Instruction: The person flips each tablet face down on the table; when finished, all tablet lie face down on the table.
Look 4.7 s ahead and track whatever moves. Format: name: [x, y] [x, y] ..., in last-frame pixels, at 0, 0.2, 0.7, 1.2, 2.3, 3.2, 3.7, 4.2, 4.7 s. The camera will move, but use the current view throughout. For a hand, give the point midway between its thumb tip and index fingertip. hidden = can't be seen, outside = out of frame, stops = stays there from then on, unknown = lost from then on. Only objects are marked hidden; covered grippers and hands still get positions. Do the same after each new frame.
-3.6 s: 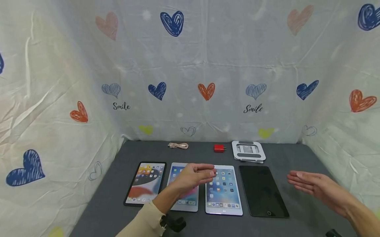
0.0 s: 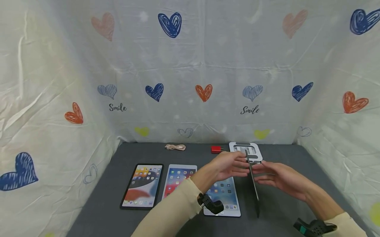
large space-gray tablet with black front: [253, 182] [249, 184] [246, 187] [254, 190] [260, 192] stops
left hand: [246, 157] [238, 157] [230, 167] [235, 175] [237, 174] [201, 173] [197, 181] [199, 181] [204, 182]
right hand: [255, 166] [255, 168] [263, 178] [272, 180] [279, 178] [254, 176] [244, 181] [238, 184] [238, 179]

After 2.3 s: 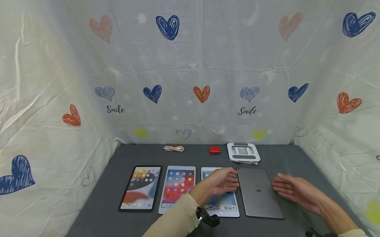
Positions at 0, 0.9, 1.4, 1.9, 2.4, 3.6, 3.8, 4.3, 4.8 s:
pale gold tablet with white front and blue wallpaper: [219, 191] [219, 191] [219, 191] [219, 191] [224, 189] [229, 186] [227, 185] [218, 182] [212, 185]
left hand: [236, 175] [199, 174] [196, 182] [198, 182] [203, 183] [221, 161] [218, 160] [209, 161] [199, 164]
right hand: [277, 178] [252, 176] [243, 182] [237, 185] [236, 180] [235, 168] [230, 167] [220, 166] [218, 170]

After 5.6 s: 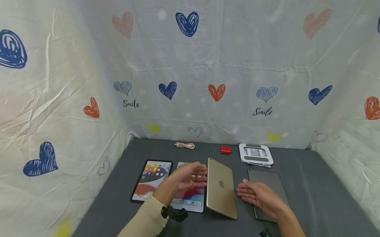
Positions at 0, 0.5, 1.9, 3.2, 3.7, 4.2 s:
pale gold tablet with white front and blue wallpaper: [221, 187] [225, 189] [230, 190] stops
left hand: [204, 169] [207, 172] [213, 175] [173, 164] [165, 170] [169, 175]
right hand: [240, 184] [243, 185] [249, 185] [230, 170] [212, 175] [207, 180]

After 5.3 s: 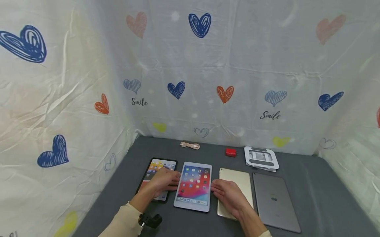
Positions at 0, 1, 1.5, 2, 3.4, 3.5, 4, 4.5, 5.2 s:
gold tablet with white front and red wallpaper: [194, 186] [210, 185] [208, 184] [204, 182] [190, 179] [189, 179] [186, 179] [187, 182] [192, 184]
left hand: [178, 175] [194, 178] [203, 164] [203, 159] [180, 155] [179, 155] [177, 158] [174, 163] [177, 167]
right hand: [212, 181] [228, 174] [225, 169] [216, 165] [202, 169] [203, 171] [206, 179] [206, 182] [211, 182]

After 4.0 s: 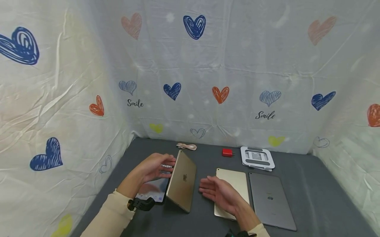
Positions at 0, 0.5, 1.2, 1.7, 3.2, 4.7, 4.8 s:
gold tablet with white front and red wallpaper: [183, 180] [184, 183] [189, 184] [191, 186] [194, 188] stops
left hand: [173, 159] [170, 165] [174, 168] [177, 171] [176, 171] [134, 169] [136, 169]
right hand: [203, 179] [203, 182] [207, 183] [210, 183] [210, 180] [173, 174] [173, 175]

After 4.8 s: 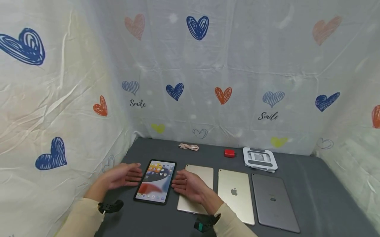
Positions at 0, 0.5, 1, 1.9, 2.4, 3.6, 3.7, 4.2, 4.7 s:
small gray tablet with thin black bezel: [156, 180] [158, 181] [165, 179] [164, 176] [158, 175] [159, 176] [159, 176] [157, 179] [159, 181]
left hand: [138, 169] [142, 169] [149, 171] [163, 155] [158, 153] [152, 152] [150, 152] [143, 160] [145, 166]
right hand: [175, 175] [176, 174] [182, 171] [175, 163] [167, 159] [168, 162] [170, 164] [174, 175] [175, 178]

